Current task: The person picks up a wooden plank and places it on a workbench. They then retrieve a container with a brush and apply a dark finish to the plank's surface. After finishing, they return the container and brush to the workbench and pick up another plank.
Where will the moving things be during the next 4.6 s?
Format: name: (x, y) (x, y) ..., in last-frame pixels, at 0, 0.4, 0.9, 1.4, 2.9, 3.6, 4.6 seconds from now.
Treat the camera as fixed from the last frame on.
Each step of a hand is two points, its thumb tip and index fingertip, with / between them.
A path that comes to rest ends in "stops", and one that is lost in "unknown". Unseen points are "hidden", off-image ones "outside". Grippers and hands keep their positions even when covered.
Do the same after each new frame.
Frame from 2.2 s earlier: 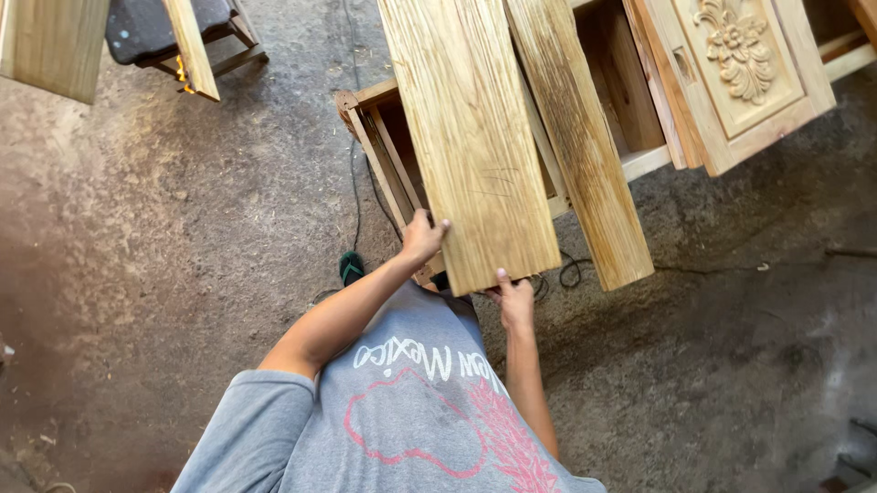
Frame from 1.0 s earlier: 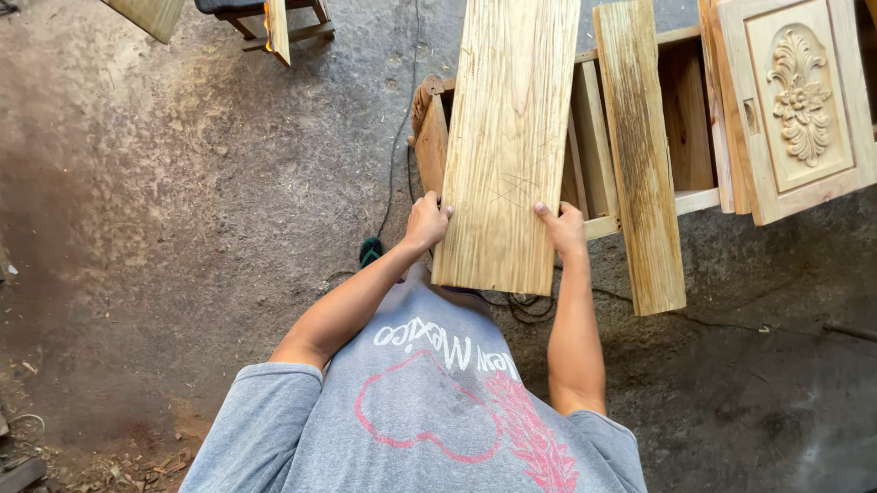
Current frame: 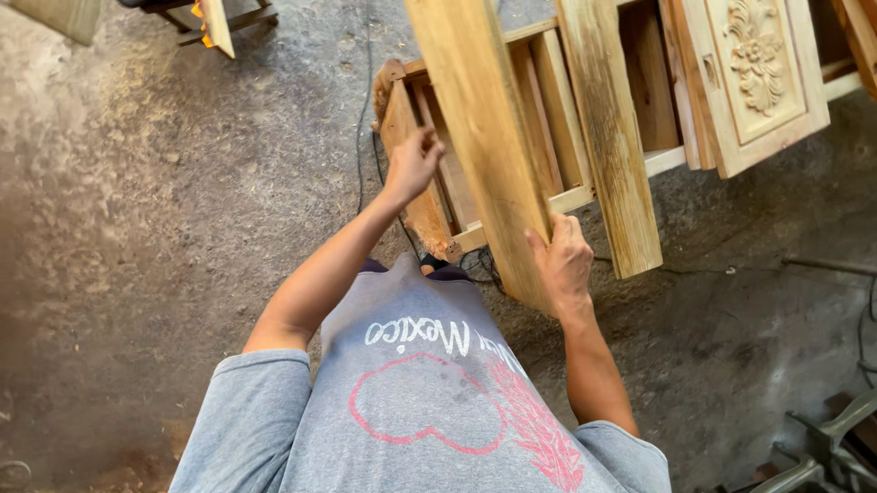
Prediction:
wide wooden plank: (476, 110) (474, 99) (471, 88) (471, 79) (351, 84) (24, 49) outside
narrow wooden plank: (607, 123) (607, 123) (607, 123) (607, 123) (607, 114) (615, 112) (582, 83)
left hand: (444, 145)/(432, 130) (506, 120)/(454, 76) (471, 41)/(423, 4) (502, 136)/(481, 89) (326, 78)/(325, 83) outside outside
right hand: (527, 232)/(556, 216) (513, 242)/(534, 218) (514, 246)/(535, 214) (515, 249)/(537, 213) (583, 187)/(622, 169) (573, 181)/(628, 152) (560, 138)/(605, 113)

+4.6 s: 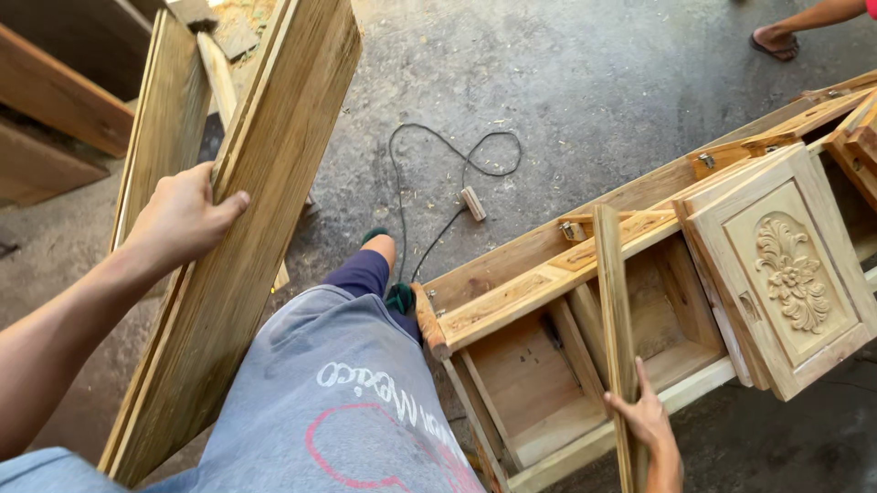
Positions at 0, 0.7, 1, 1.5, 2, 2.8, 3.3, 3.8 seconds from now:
wide wooden plank: (258, 192) outside outside outside outside outside outside outside
narrow wooden plank: (621, 363) (607, 76) outside outside outside outside outside outside
left hand: (245, 197)/(226, 183) outside outside outside outside outside outside outside
right hand: (604, 397)/(644, 355) (612, 142)/(588, 161) outside outside outside outside outside outside

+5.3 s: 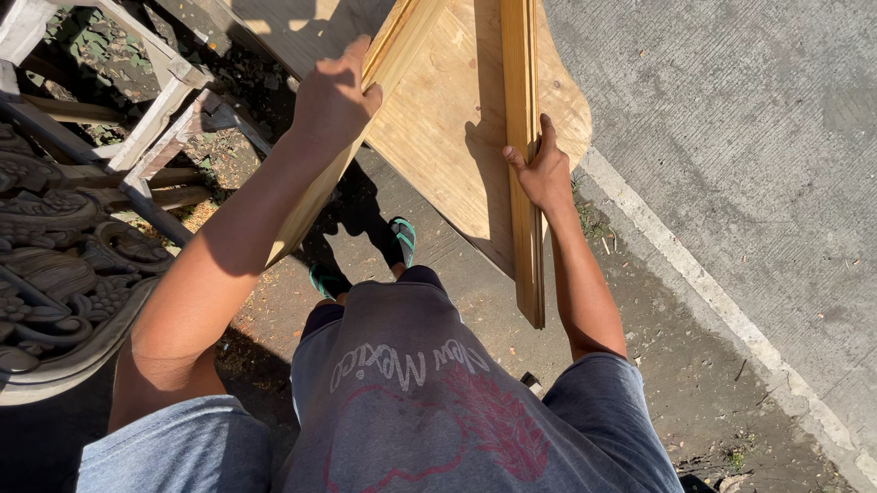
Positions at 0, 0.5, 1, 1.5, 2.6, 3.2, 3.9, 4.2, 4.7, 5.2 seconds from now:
wide wooden plank: (389, 62) (385, 62) (377, 69) (376, 72) (359, 119) (369, 58) (388, 50) (406, 25) (405, 43) (376, 61)
narrow wooden plank: (522, 144) (525, 145) (523, 142) (522, 144) (591, 191) (548, 149) (529, 130) (530, 129) (534, 135) (534, 144)
left hand: (377, 84)/(357, 29) (380, 90)/(352, 32) (372, 110)/(350, 44) (373, 103)/(351, 51) outside (375, 22)/(390, 51) (407, 27)/(426, 31) (394, 54)/(414, 33) (402, 57)/outside (392, 58)/outside
right hand: (502, 151)/(549, 116) (507, 153)/(549, 116) (502, 158)/(552, 125) (505, 156)/(547, 126) (586, 226)/(600, 225) (545, 186)/(559, 176) (532, 176)/(547, 161) (530, 175)/(547, 156) (530, 177)/(564, 141) (510, 183)/(574, 142)

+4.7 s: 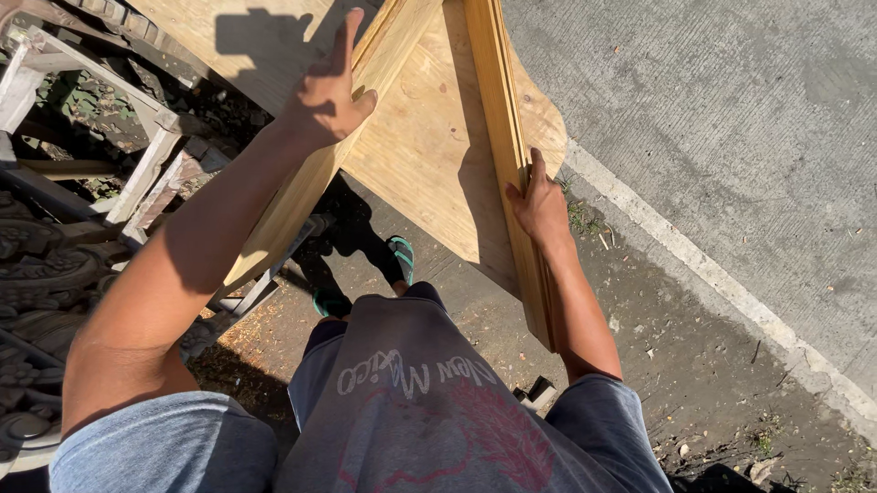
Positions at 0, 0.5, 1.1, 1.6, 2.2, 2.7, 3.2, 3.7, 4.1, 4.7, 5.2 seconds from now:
wide wooden plank: (367, 85) (339, 108) (343, 113) (230, 229) hidden hidden hidden hidden hidden hidden hidden
narrow wooden plank: (508, 151) (509, 160) (511, 161) (435, 219) hidden hidden hidden hidden hidden hidden hidden
left hand: (370, 95)/(355, 26) (359, 99)/(325, 15) (343, 171)/(298, 95) (217, 369)/(179, 372) outside outside outside outside outside outside outside
right hand: (510, 190)/(540, 152) (491, 199)/(548, 153) (503, 196)/(563, 152) (416, 306)/(426, 288) outside outside outside outside outside outside outside

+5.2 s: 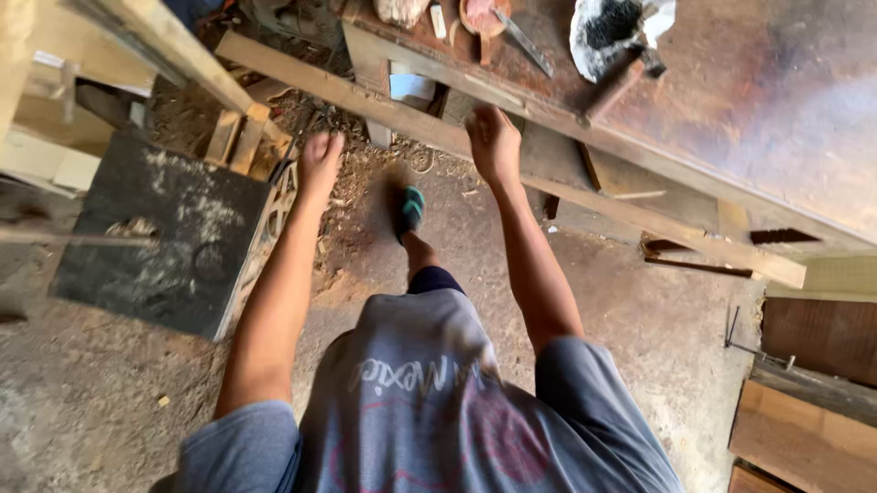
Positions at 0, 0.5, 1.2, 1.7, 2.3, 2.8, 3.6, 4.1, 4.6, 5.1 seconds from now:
stained cut plastic container: (400, 11) outside (437, 20) (533, 309) outside outside outside outside outside outside
small paintbrush: hidden (443, 9) (426, 82) (491, 310) outside outside outside outside outside outside
left hand: (339, 136)/(335, 147) (395, 26)/(392, 45) (382, 21)/(386, 6) (518, 256)/(525, 245) outside/(640, 481) outside outside outside outside outside
right hand: (471, 122)/(478, 113) (442, 68)/(449, 51) (444, 209)/(445, 217) (320, 396)/(314, 385) (401, 473)/(394, 463) outside outside outside outside outside

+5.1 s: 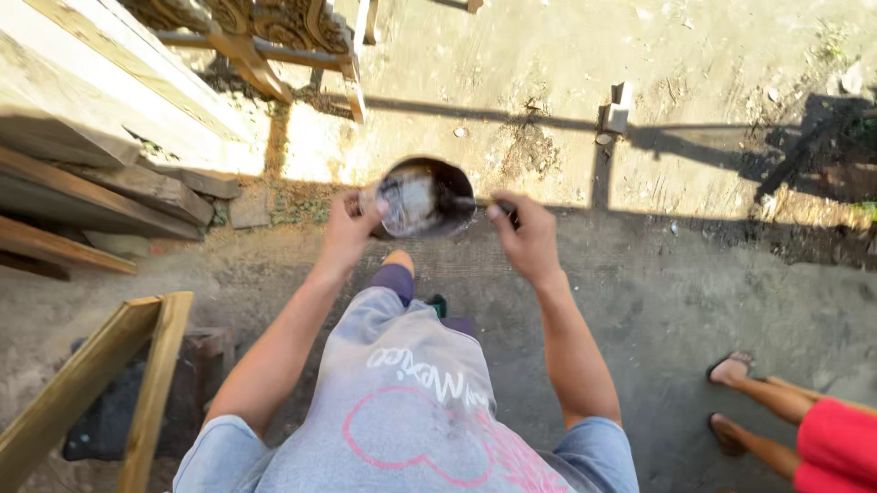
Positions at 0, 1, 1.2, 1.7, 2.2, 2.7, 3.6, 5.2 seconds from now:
stained cut plastic container: (422, 199) outside outside outside outside outside outside outside
small paintbrush: (476, 203) outside outside outside outside outside outside outside
left hand: (383, 212)/(363, 199) outside outside outside outside outside outside outside
right hand: (491, 214)/(498, 198) outside outside outside outside outside outside outside

